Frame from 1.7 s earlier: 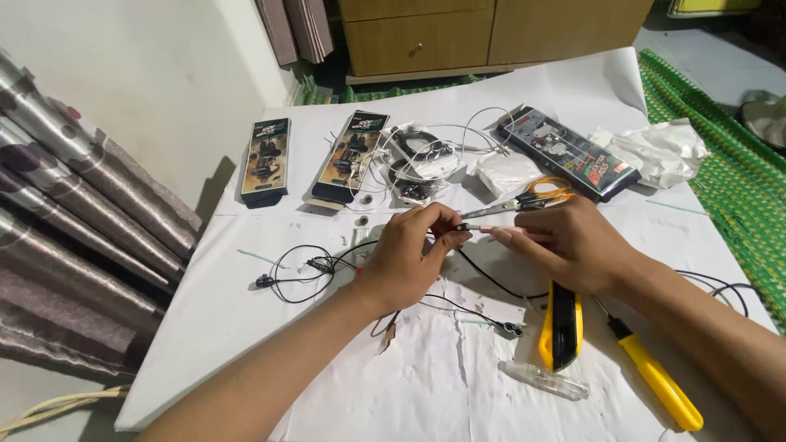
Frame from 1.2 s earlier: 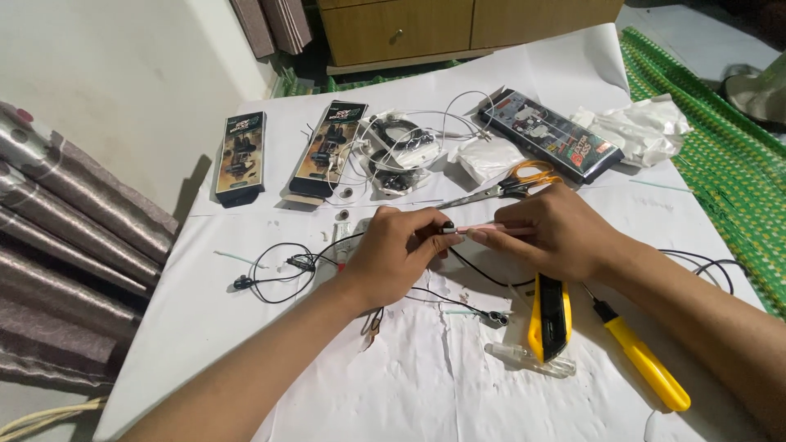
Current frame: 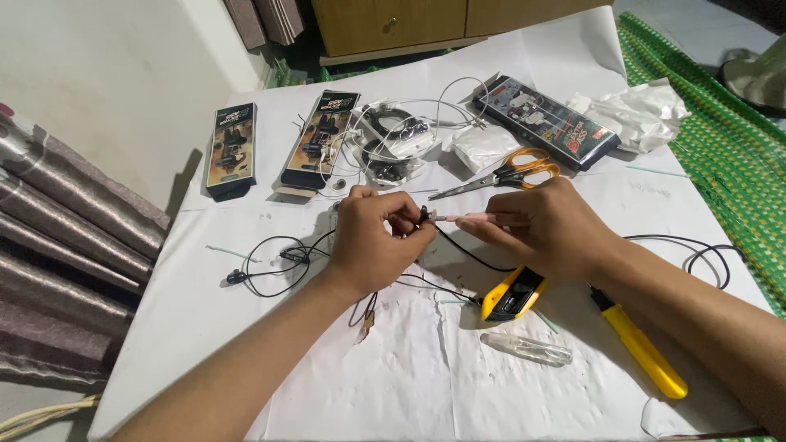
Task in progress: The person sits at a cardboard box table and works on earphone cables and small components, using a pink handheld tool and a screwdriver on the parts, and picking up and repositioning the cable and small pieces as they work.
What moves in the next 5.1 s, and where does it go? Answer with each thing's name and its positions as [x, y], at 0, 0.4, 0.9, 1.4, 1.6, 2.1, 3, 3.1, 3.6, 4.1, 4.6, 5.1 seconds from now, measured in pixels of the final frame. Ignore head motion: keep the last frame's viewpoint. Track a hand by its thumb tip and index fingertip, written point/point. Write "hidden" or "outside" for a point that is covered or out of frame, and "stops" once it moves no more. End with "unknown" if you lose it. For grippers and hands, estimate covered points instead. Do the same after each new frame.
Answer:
pink handheld tool: [481, 219] [483, 223] [485, 225] [485, 229] [485, 228] [498, 205] [488, 216] [494, 206] [496, 213] [484, 227] [480, 231] [480, 221]
black wired earphones: [425, 217] [424, 220] [427, 222] [426, 220] [427, 220] [420, 211] [433, 225] [437, 227] [428, 218] [429, 225] [427, 232] [419, 224]
left hand: [424, 221]/[421, 230] [424, 225]/[423, 231] [426, 219]/[419, 232] [422, 212]/[417, 227] [424, 211]/[419, 226] [423, 209]/[416, 221] [445, 223]/[434, 239] [449, 225]/[438, 243] [418, 186]/[423, 243] [426, 182]/[427, 245] [434, 199]/[400, 265] [430, 192]/[398, 254]
right hand: [469, 225]/[497, 240] [470, 229]/[493, 245] [470, 229]/[494, 244] [470, 232]/[473, 225] [468, 225]/[476, 240] [479, 206]/[491, 232] [474, 220]/[474, 215] [474, 210]/[480, 208] [480, 216]/[482, 218] [470, 235]/[471, 228] [469, 237]/[469, 233] [469, 226]/[467, 229]

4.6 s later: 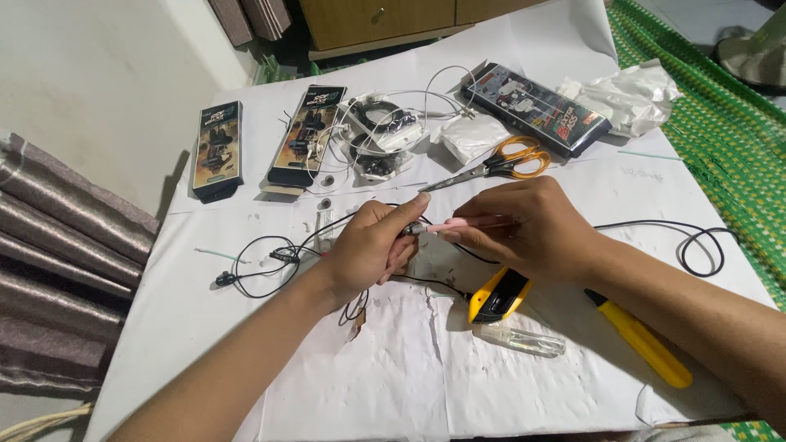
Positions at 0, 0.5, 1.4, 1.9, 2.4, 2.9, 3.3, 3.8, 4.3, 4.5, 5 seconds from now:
pink handheld tool: [467, 223] [465, 215] [467, 201] [446, 210] [450, 200] [461, 216] [477, 185] [506, 185] [491, 239] [500, 245] [491, 257]
black wired earphones: [414, 227] [406, 219] [405, 211] [404, 211] [407, 214] [404, 208] [408, 210] [391, 197] [375, 200] [382, 198] [430, 233]
left hand: [419, 193]/[387, 262] [416, 187]/[385, 251] [404, 179]/[392, 244] [406, 179]/[394, 242] [407, 178]/[387, 234] [402, 178]/[405, 219] [406, 185]/[408, 219] [382, 175]/[381, 213] [368, 166]/[366, 213] [374, 174]/[373, 215] [431, 207]/[423, 238]
right hand: [456, 230]/[456, 226] [456, 219]/[454, 222] [456, 201]/[463, 212] [444, 210]/[439, 218] [452, 214]/[432, 196] [451, 222]/[433, 203] [467, 184]/[459, 175] [481, 193]/[484, 191] [492, 210]/[488, 202] [508, 221]/[508, 213] [504, 241]/[525, 224]

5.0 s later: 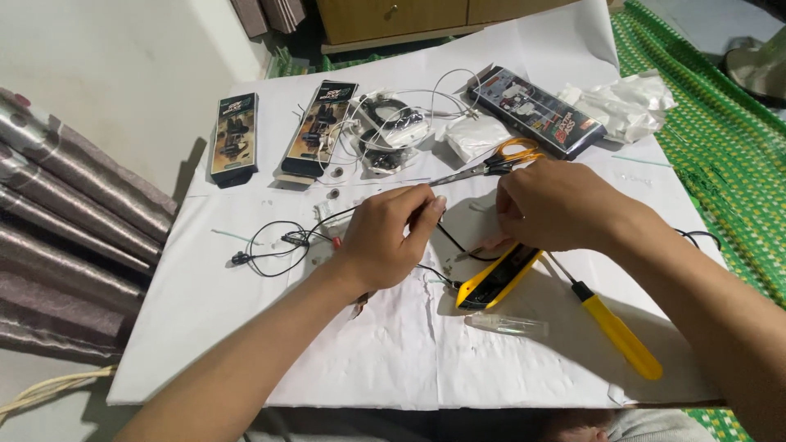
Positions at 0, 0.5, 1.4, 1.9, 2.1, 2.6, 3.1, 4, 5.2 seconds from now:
pink handheld tool: [491, 246] [462, 254] [462, 254] [462, 254] [462, 254] hidden hidden hidden hidden
black wired earphones: [436, 221] [350, 213] [127, 274] [301, 239] [370, 208] [410, 201] [409, 204] [392, 200] [404, 203]
thin metal pin: hidden hidden hidden [377, 232] [400, 212] [429, 205] [425, 204] [425, 201] [426, 209]
left hand: [438, 197]/[429, 226] [340, 179]/[349, 192] [116, 273]/[145, 289] [287, 217]/[306, 265] [356, 189]/[367, 233] [404, 179]/[398, 223] [400, 185]/[398, 226] [382, 181]/[390, 218] [391, 192]/[408, 222]
right hand: [504, 233]/[525, 219] [488, 217]/[483, 206] [180, 219]/[179, 223] [397, 240]/[391, 252] [420, 217]/[412, 219] [443, 215]/[438, 212] [441, 215]/[433, 213] [440, 210]/[430, 209] [440, 215]/[434, 219]

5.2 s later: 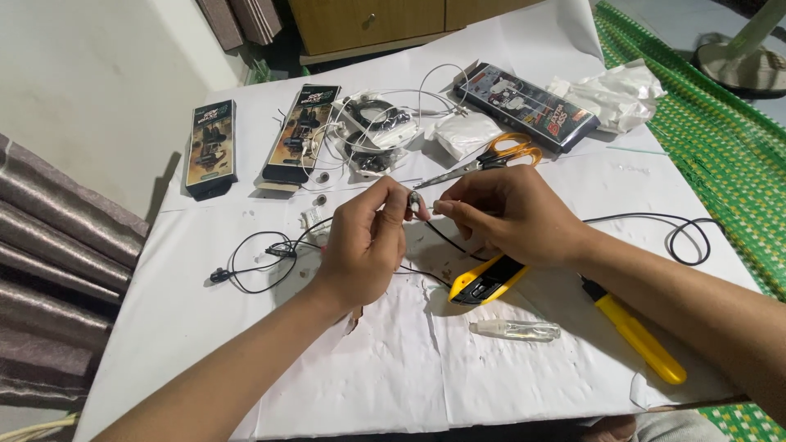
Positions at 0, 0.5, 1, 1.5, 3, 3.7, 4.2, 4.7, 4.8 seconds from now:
black wired earphones: [414, 201] [403, 198] [418, 212] [417, 212] [417, 214] [417, 214] [423, 218] [427, 224] [427, 224]
left hand: [399, 190]/[418, 222] [390, 183]/[406, 219] [407, 188]/[410, 231] [408, 188]/[409, 232] [408, 190]/[409, 235] [407, 189]/[408, 235] [411, 196]/[410, 240] [420, 203]/[410, 246] [421, 202]/[411, 248]
right hand: [449, 213]/[442, 218] [449, 201]/[441, 209] [444, 217]/[433, 225] [441, 221]/[433, 232] [449, 221]/[448, 216] [450, 212]/[439, 218] [449, 207]/[448, 229] [450, 206]/[462, 243] [450, 207]/[462, 244]

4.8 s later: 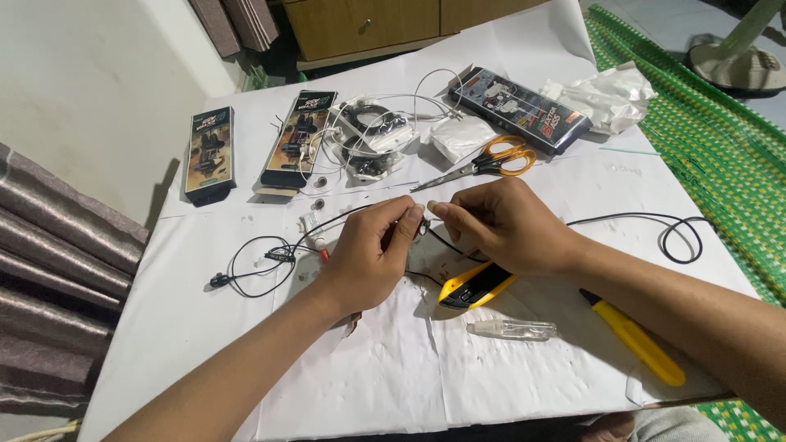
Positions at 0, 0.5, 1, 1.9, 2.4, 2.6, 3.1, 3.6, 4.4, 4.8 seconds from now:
black wired earphones: [422, 226] [419, 219] [420, 222] [417, 219] stops
left hand: [417, 204]/[407, 249] [409, 198]/[407, 246] [415, 198]/[410, 245] [408, 199]/[410, 242] [405, 196]/[409, 238] [403, 195]/[411, 237] [404, 196]/[410, 237] [407, 200]/[408, 238] [399, 195]/[402, 241] [401, 196]/[403, 241]
right hand: [445, 209]/[458, 245] [441, 202]/[447, 230] [438, 214]/[440, 236] [442, 207]/[442, 217] [444, 212]/[435, 210] [444, 210]/[435, 215] [446, 205]/[444, 227] stops

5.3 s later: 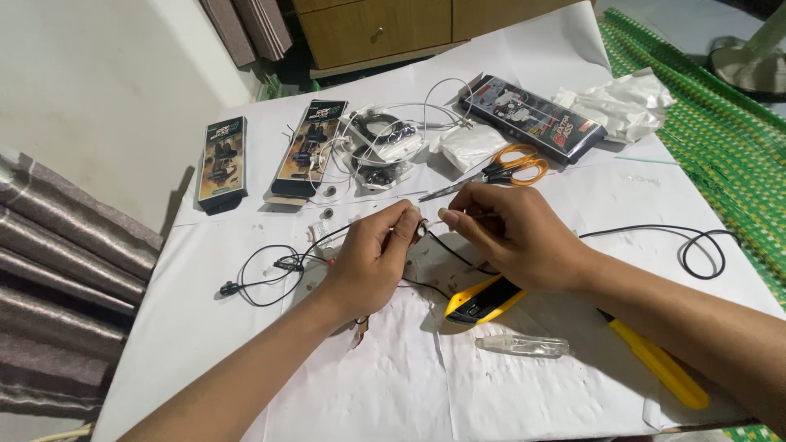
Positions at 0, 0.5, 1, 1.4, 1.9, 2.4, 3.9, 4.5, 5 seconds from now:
black wired earphones: [421, 228] [421, 228] [419, 226] [421, 226] [432, 203] [427, 207] [433, 217] [432, 212] [432, 210]
thin metal pin: [442, 221] [456, 218] [454, 217] [451, 218] [455, 202] [455, 203] [452, 209] stops
left hand: [412, 208]/[414, 254] [412, 208]/[414, 253] [405, 205]/[409, 251] [408, 206]/[411, 252] [426, 182]/[423, 225] [418, 188]/[422, 232] stops
right hand: [452, 215]/[453, 230] [455, 219]/[454, 221] [457, 219]/[453, 215] [454, 220]/[451, 219] [460, 203]/[456, 219] [470, 195]/[472, 231] [457, 199]/[474, 236] [462, 198]/[481, 239] [464, 208]/[478, 247]

